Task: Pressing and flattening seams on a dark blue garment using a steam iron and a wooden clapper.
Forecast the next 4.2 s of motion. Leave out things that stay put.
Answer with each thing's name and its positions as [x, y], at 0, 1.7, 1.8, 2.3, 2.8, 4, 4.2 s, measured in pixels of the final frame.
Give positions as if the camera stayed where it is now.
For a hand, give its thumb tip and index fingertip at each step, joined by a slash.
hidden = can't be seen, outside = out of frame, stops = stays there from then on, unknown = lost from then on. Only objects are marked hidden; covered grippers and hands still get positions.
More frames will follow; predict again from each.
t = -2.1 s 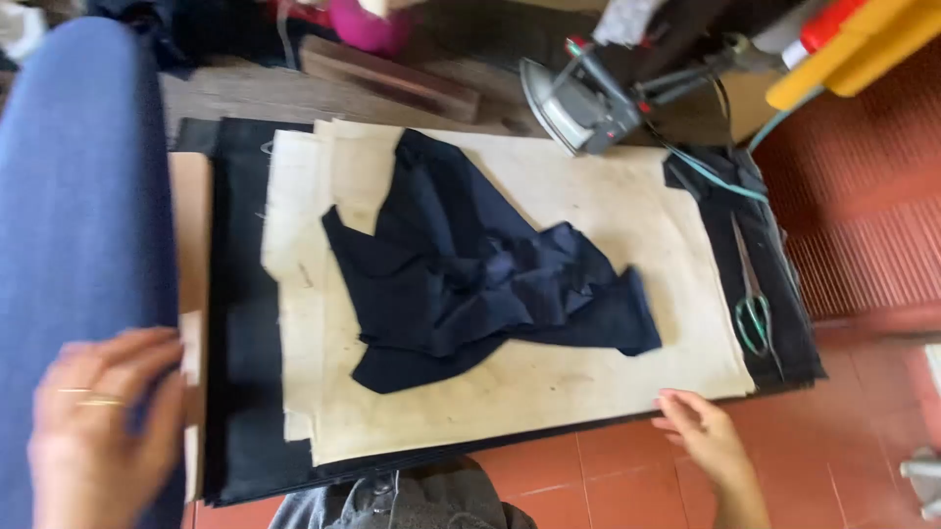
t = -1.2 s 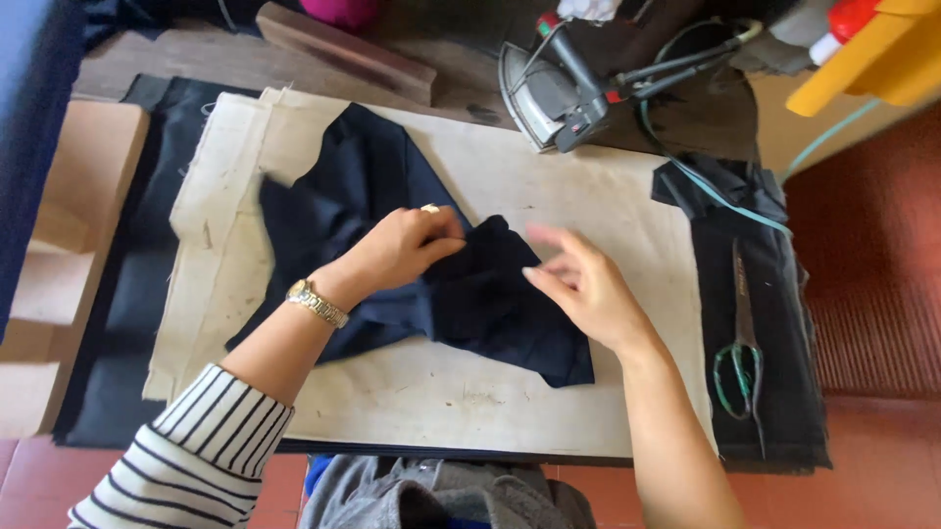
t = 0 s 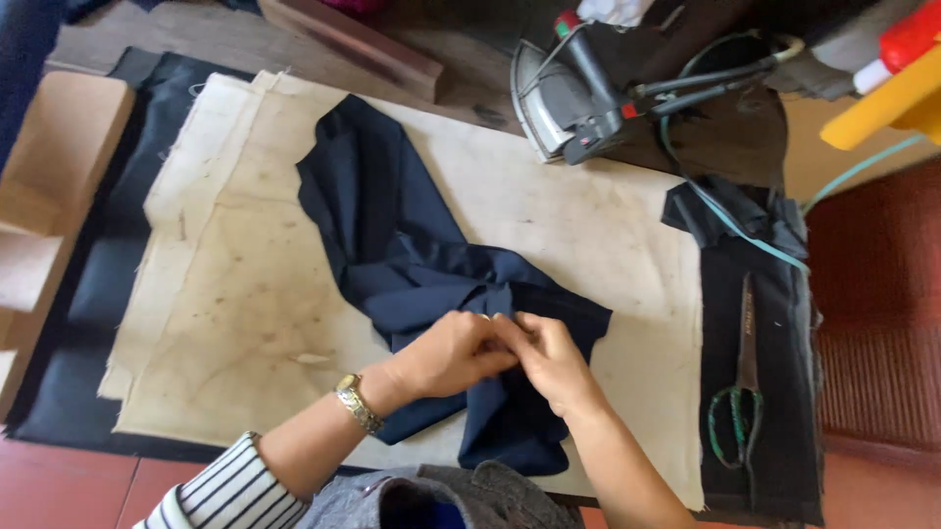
dark blue garment: [441, 294] [388, 389] [367, 371] [358, 345] [378, 348] [376, 351] [369, 345]
left hand: [507, 359]/[493, 359] [121, 199]/[112, 193] [138, 198]/[127, 195] [476, 355]/[486, 316] [470, 344]/[473, 311] [537, 396]/[525, 371] [493, 352]/[486, 323]
right hand: [504, 320]/[496, 335] [834, 357]/[830, 345] [723, 318]/[717, 316] [613, 287]/[618, 283] [653, 311]/[647, 316] [614, 357]/[622, 358] [608, 362]/[613, 354]

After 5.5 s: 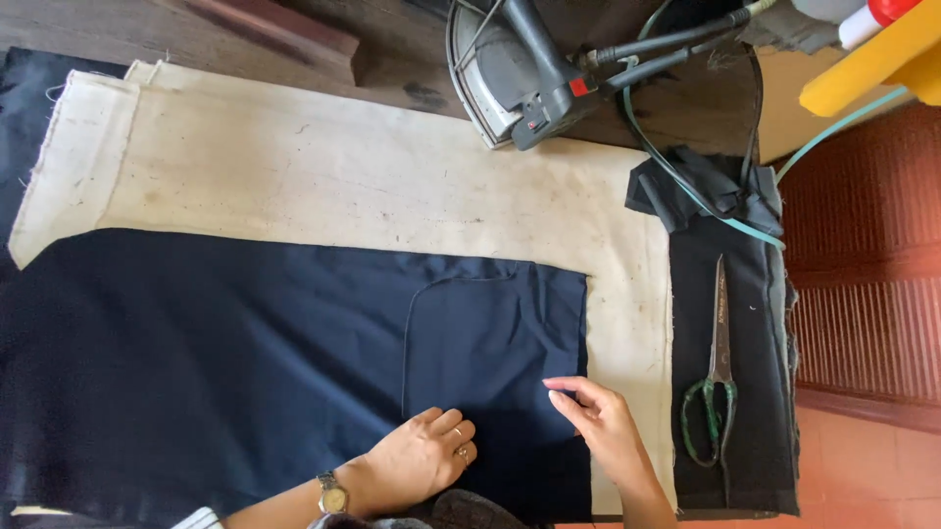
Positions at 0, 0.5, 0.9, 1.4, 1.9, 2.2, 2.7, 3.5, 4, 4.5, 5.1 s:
dark blue garment: [294, 375] [297, 374] [320, 377] [259, 390] stops
steam iron: [512, 76] [512, 76] [512, 76] [512, 76] [512, 76] [512, 76] [500, 65] [542, 320] [547, 312] [454, 299] [213, 287]
left hand: [461, 445]/[456, 455] [482, 391]/[467, 381] [411, 258]/[401, 245] [471, 322]/[474, 278] [344, 302]/[306, 245] [285, 293]/[247, 245] [277, 289]/[251, 250] [281, 293]/[258, 256] [363, 312]/[355, 268] [261, 305]/[233, 260] [91, 306]/[86, 258]
right hand: [553, 395]/[542, 387] [586, 320]/[578, 323] [536, 277]/[539, 266] [554, 259]/[558, 237] [539, 300]/[563, 257] [552, 106]/[577, 54] outside/[508, 52] [521, 313]/[567, 324] [533, 312]/[580, 323] [423, 301]/[481, 309] [96, 287]/[213, 274]

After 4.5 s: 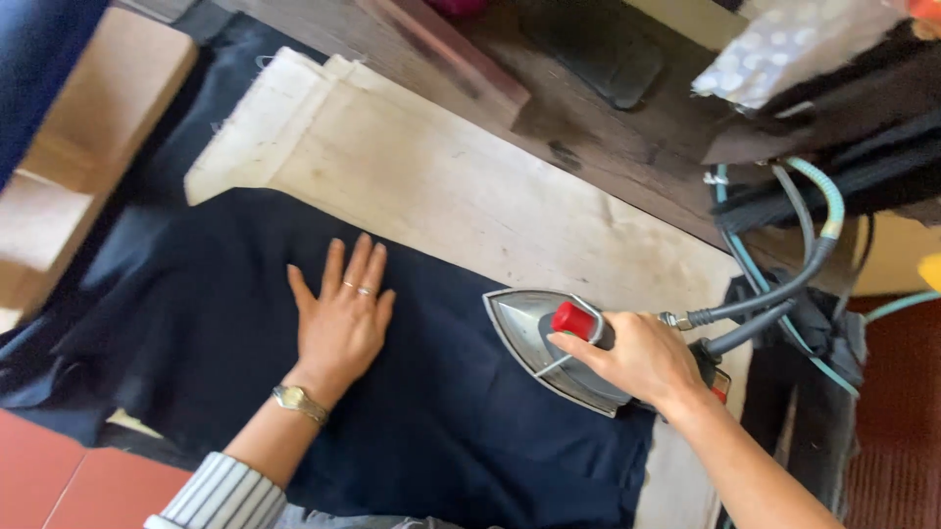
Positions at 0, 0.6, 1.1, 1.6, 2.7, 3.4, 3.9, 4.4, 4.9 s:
dark blue garment: [360, 375] [360, 375] [360, 375] [360, 375] [360, 375] [369, 365] [449, 419] [490, 422] [463, 420]
steam iron: [570, 347] [381, 271] [477, 310] [638, 416] [538, 191] [551, 168] stops
left hand: [392, 295]/[383, 248] [246, 248]/[254, 205] [237, 240]/[243, 193] [248, 252]/[255, 204] [251, 252]/[249, 208] [257, 252]/[256, 211] [324, 352]/[335, 326] [286, 286]/[289, 256] [259, 241]/[220, 252]
right hand: [556, 342]/[602, 366] [320, 247]/[388, 261] [436, 291]/[499, 305] [627, 409]/[683, 436] [511, 150]/[576, 168] [617, 413]/[634, 430] [818, 508]/[837, 518] outside [711, 303]/[710, 284]

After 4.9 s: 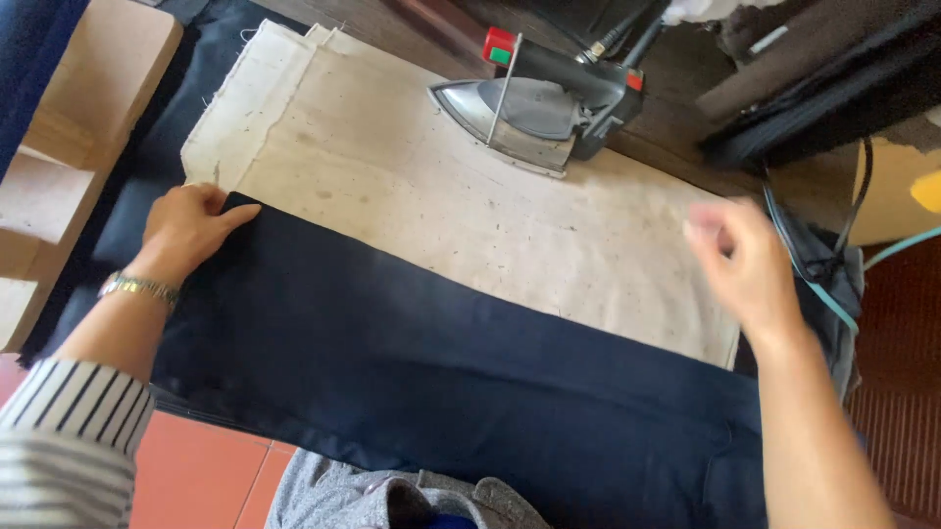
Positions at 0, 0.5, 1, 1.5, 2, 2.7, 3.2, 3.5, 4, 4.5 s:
dark blue garment: [470, 382] [419, 375] [444, 366] stops
steam iron: [526, 110] [508, 105] [542, 236] [595, 344] [462, 305] [323, 250] [554, 303] [609, 196] [629, 123] [632, 130]
left hand: [256, 208]/[220, 221] [258, 218]/[230, 216] [261, 214]/[237, 224] [264, 208]/[228, 235] [243, 209]/[214, 216] [139, 242]/[139, 247] [167, 249]/[164, 253] [169, 250]/[165, 256] [211, 260]/[210, 264] [459, 426]/[467, 439]
right hand: [692, 230]/[692, 212] [499, 74]/[530, 85] [537, 229]/[568, 228] [578, 350]/[606, 342] [423, 298]/[473, 304] [239, 228]/[309, 225] [519, 279]/[576, 295] [588, 136]/[639, 166] [660, 83]/[679, 72] outside

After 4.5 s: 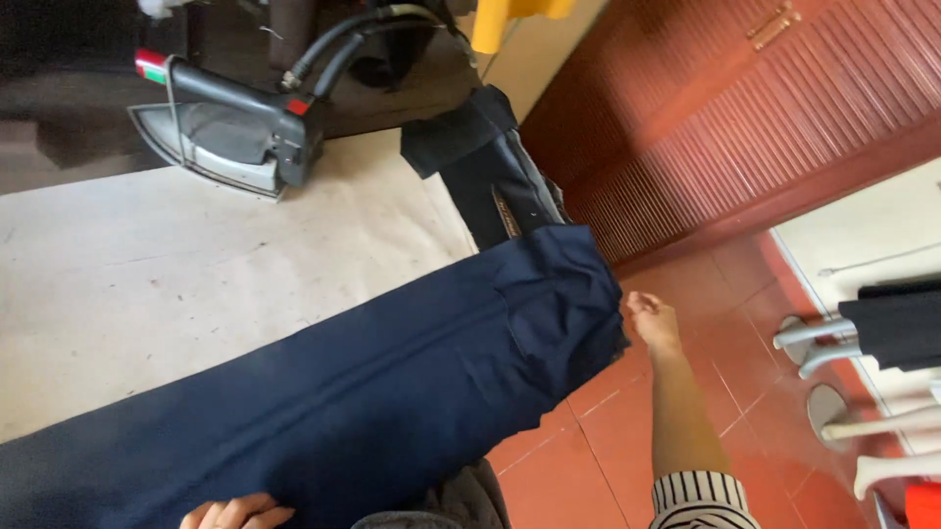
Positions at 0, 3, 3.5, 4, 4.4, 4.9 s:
dark blue garment: [338, 404] hidden hidden outside hidden hidden
blue padded sleeve board with wooden base: hidden [69, 363] [197, 334] [290, 351] stops
right hand: [631, 296]/[631, 299] [100, 357]/[105, 297] [233, 301]/[221, 307] outside outside unknown

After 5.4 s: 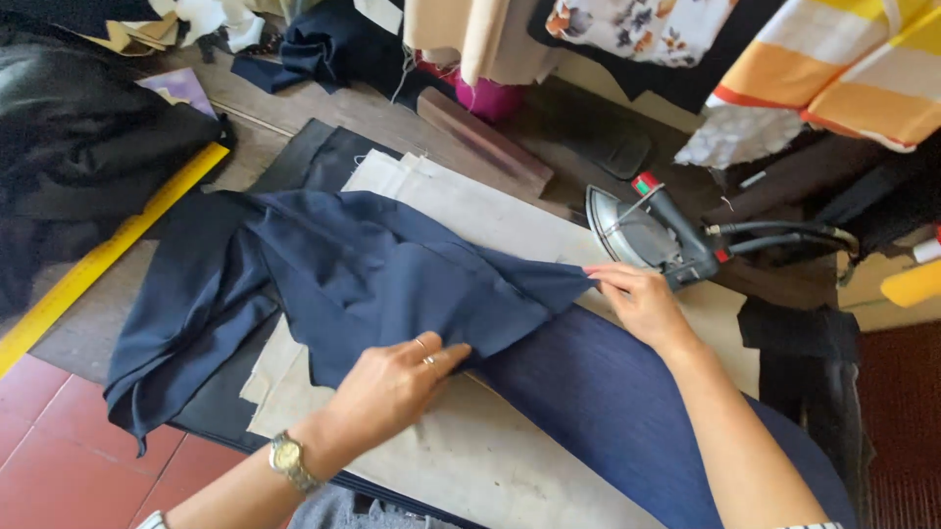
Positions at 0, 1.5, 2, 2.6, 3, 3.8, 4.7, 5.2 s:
dark blue garment: [353, 279] [421, 326] [423, 302] [427, 304] stops
steam iron: [647, 235] [647, 235] [647, 235] [647, 235] [647, 235] [648, 232] [800, 310] [762, 500]
left hand: [437, 373]/[466, 346] [354, 209]/[378, 202] [581, 356]/[589, 343] [595, 361]/[597, 359] [594, 378]/[590, 376] [593, 402]/[625, 376] [592, 401]/[631, 370] [581, 411]/[628, 381]
right hand: [603, 281]/[586, 279] [627, 395]/[640, 354] [630, 389]/[642, 351] [630, 389]/[636, 351] [632, 392]/[620, 374] [695, 241]/[705, 222] [844, 246]/[842, 299] [792, 483]/[823, 522]

